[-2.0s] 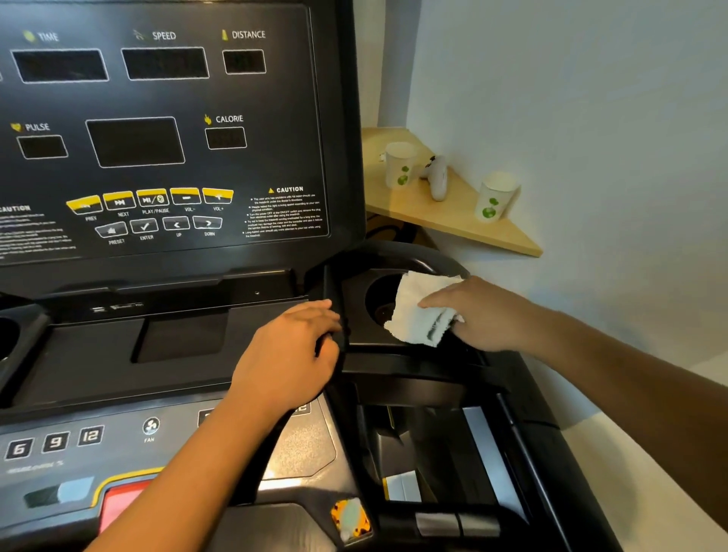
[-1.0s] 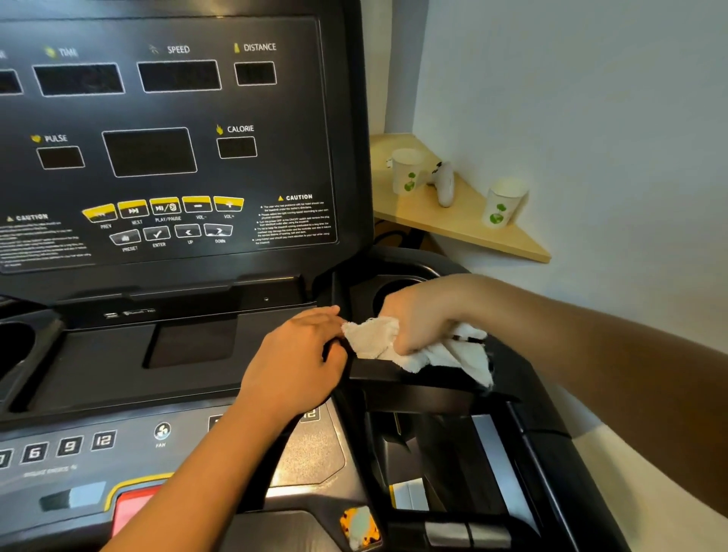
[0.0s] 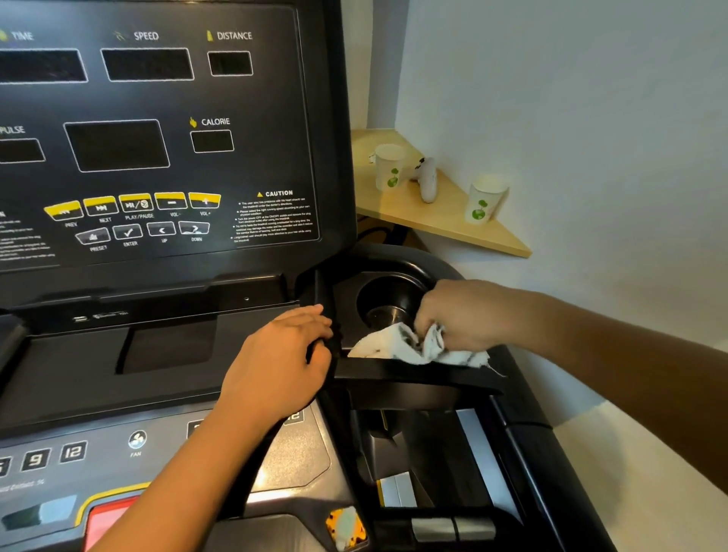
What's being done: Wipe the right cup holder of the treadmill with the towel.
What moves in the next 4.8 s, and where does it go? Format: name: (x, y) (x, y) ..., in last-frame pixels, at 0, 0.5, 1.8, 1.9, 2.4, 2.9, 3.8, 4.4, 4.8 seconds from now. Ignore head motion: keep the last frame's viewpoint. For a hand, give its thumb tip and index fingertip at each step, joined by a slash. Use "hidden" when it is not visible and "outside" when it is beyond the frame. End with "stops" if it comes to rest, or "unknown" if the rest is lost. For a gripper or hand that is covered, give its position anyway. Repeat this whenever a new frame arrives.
white towel: (412, 347) (379, 349) (391, 355) (406, 354) (354, 340) (393, 343) (477, 245) (430, 284) (431, 276)
left hand: (318, 343)/(333, 332) (323, 339)/(334, 325) (324, 350)/(338, 334) (322, 350)/(337, 334) (322, 348)/(336, 330) (324, 351)/(336, 330) (325, 355)/(335, 332) (330, 352)/(338, 334) (333, 364)/(342, 347)
right hand: (441, 337)/(426, 350) (411, 345)/(380, 344) (419, 400)/(396, 369) (439, 391)/(415, 362) (379, 359)/(348, 328) (418, 364)/(389, 339) (524, 271)/(489, 227) (435, 305)/(439, 271) (443, 286)/(445, 261)

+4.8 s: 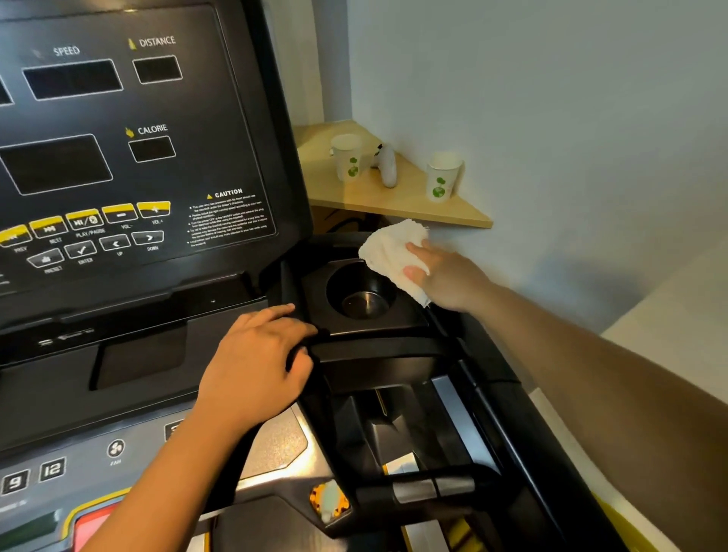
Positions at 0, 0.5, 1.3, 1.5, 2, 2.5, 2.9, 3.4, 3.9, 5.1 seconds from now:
white towel: (395, 256) (405, 286) (399, 267) (399, 262) (451, 323) (382, 331) (439, 307) (377, 326) (436, 327) (377, 343)
left hand: (302, 351)/(312, 335) (303, 348)/(311, 333) (299, 342)/(308, 329) (297, 346)/(307, 331) (302, 347)/(308, 332) (301, 341)/(312, 327) (298, 343)/(308, 324) (302, 350)/(312, 322) (293, 357)/(301, 333) (294, 341)/(303, 318)
right hand: (406, 264)/(408, 240) (406, 313)/(399, 276) (401, 280)/(391, 261) (402, 270)/(401, 246) (458, 346)/(448, 312) (350, 389)/(338, 349) (436, 320)/(434, 292) (357, 363)/(341, 312) (444, 358)/(419, 328) (385, 368)/(378, 321)

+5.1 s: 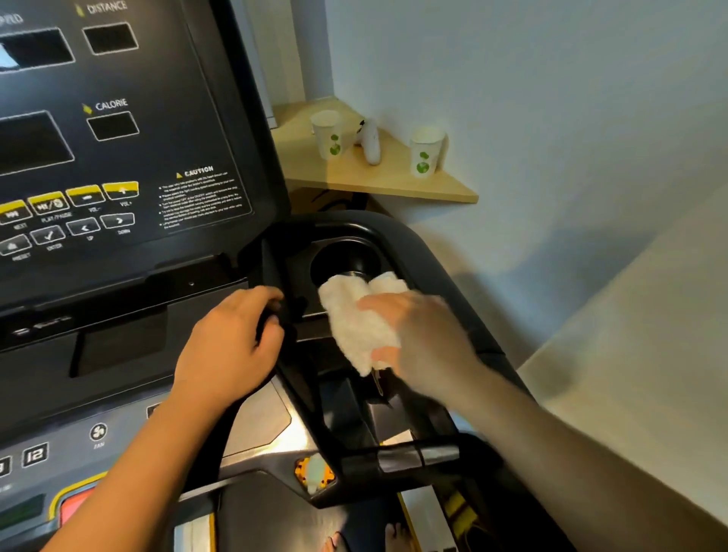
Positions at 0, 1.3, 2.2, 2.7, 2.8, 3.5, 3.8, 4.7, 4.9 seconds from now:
white towel: (359, 319) (320, 398) (364, 456) (404, 449) (416, 445) (413, 406) (389, 410) (428, 379) (428, 385)
left hand: (275, 319)/(284, 297) (272, 311)/(283, 304) (272, 312)/(282, 303) (312, 337)/(315, 321) stops
right hand: (368, 343)/(360, 297) (317, 415)/(311, 385) (384, 487)/(341, 454) (419, 480)/(377, 435) (437, 468)/(397, 427) (430, 416)/(402, 402) (391, 415)/(400, 411) (439, 435)/(439, 422) (447, 447)/(408, 413)

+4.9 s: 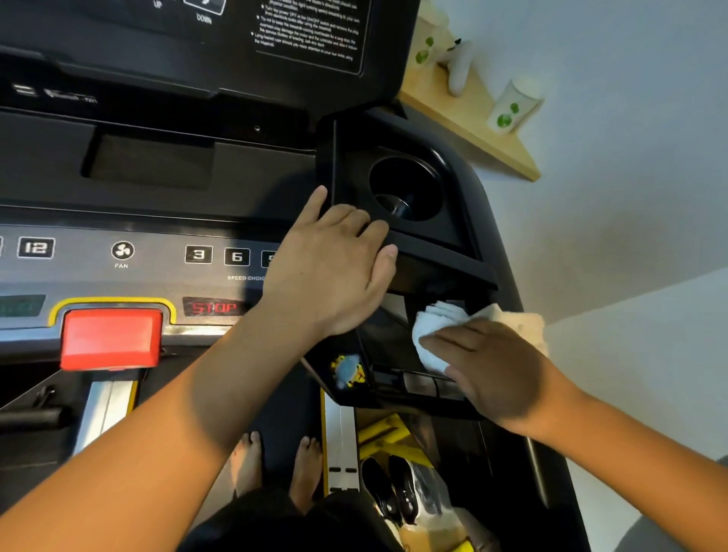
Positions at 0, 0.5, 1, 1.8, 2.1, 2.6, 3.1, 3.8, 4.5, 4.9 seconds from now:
white towel: (455, 330) (388, 375) (410, 386) (375, 384) (387, 380) (382, 379) (407, 385) (412, 393) (462, 237) (488, 265)
left hand: (387, 241)/(373, 230) (389, 242)/(378, 233) (385, 248)/(377, 229) (383, 245)/(379, 228) (383, 247)/(379, 229) (390, 260)/(379, 225) (398, 259)/(396, 218) (391, 260)/(386, 225) (446, 261)/(427, 247) (480, 274)/(482, 210)
right hand: (453, 388)/(425, 348) (400, 387)/(379, 343) (413, 419)/(416, 367) (369, 421)/(392, 355) (389, 396)/(392, 350) (346, 422)/(371, 340) (363, 413)/(384, 341) (403, 377)/(434, 339) (473, 218)/(486, 189) (501, 259)/(501, 222)

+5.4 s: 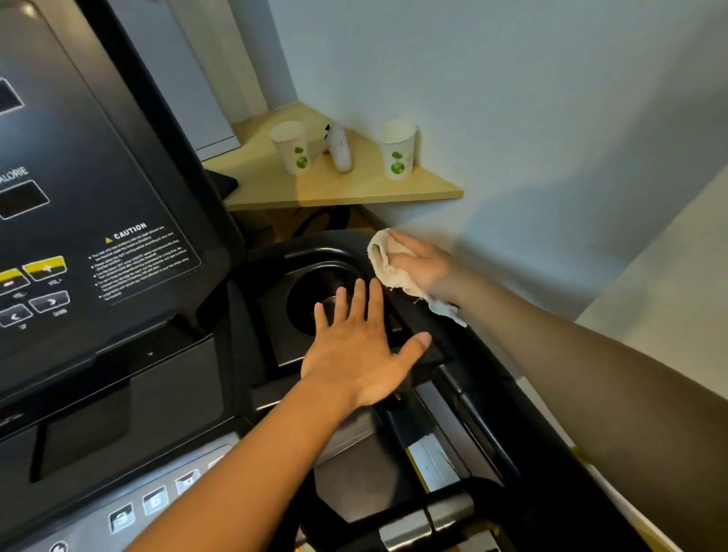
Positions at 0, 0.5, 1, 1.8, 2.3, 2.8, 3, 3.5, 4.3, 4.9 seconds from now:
white towel: (396, 271) (398, 280) (434, 327) (480, 337) (449, 372) (433, 366) (449, 404) (450, 413) (476, 435) (468, 405)
left hand: (424, 333)/(376, 277) (427, 330)/(383, 271) (424, 322)/(372, 266) (429, 328)/(385, 271) (405, 312)/(386, 271) (405, 322)/(393, 289) (407, 342)/(390, 300) (434, 496)/(410, 488) (463, 499)/(417, 412) (476, 508)/(422, 414)
right hand: (387, 254)/(384, 233) (390, 275)/(394, 245) (431, 319)/(409, 288) (467, 317)/(472, 334) (437, 401)/(412, 348) (431, 373)/(442, 298) (458, 432)/(447, 345) (459, 463)/(420, 405) (465, 449)/(464, 381) (459, 421)/(474, 348)

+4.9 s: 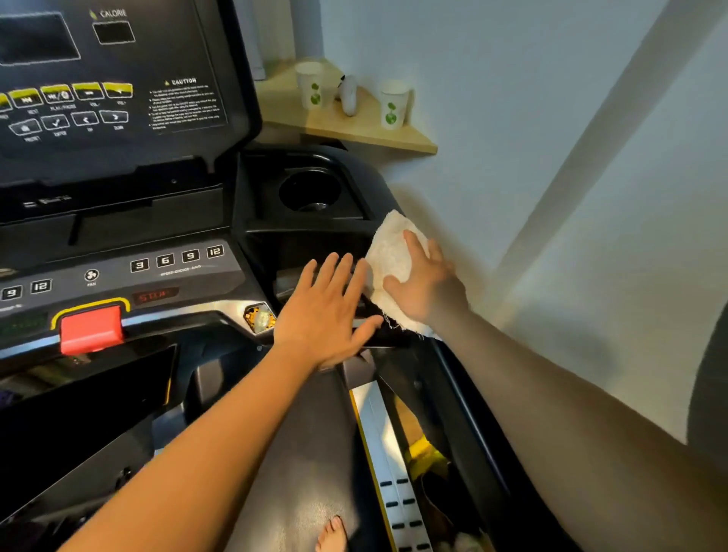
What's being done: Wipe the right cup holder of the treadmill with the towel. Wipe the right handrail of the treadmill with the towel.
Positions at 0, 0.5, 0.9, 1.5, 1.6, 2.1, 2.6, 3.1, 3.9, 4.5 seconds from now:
white towel: (395, 267) (418, 325) (391, 262) (391, 254) (393, 253) (415, 312) (426, 293) (431, 281) (431, 276) (437, 324)
left hand: (381, 310)/(361, 258) (370, 344)/(372, 275) (364, 338)/(358, 267) (366, 342)/(360, 295) (367, 343)/(365, 288) (391, 281)/(381, 254) (443, 209)/(441, 213) (439, 209)/(437, 200) (442, 210)/(431, 203) (442, 209)/(430, 208)
right hand: (386, 274)/(408, 230) (412, 341)/(433, 281) (382, 301)/(371, 241) (386, 258)/(414, 222) (390, 255)/(419, 221) (406, 324)/(435, 278) (431, 266)/(442, 256) (442, 258)/(432, 255) (443, 260)/(424, 267) (448, 313)/(459, 293)

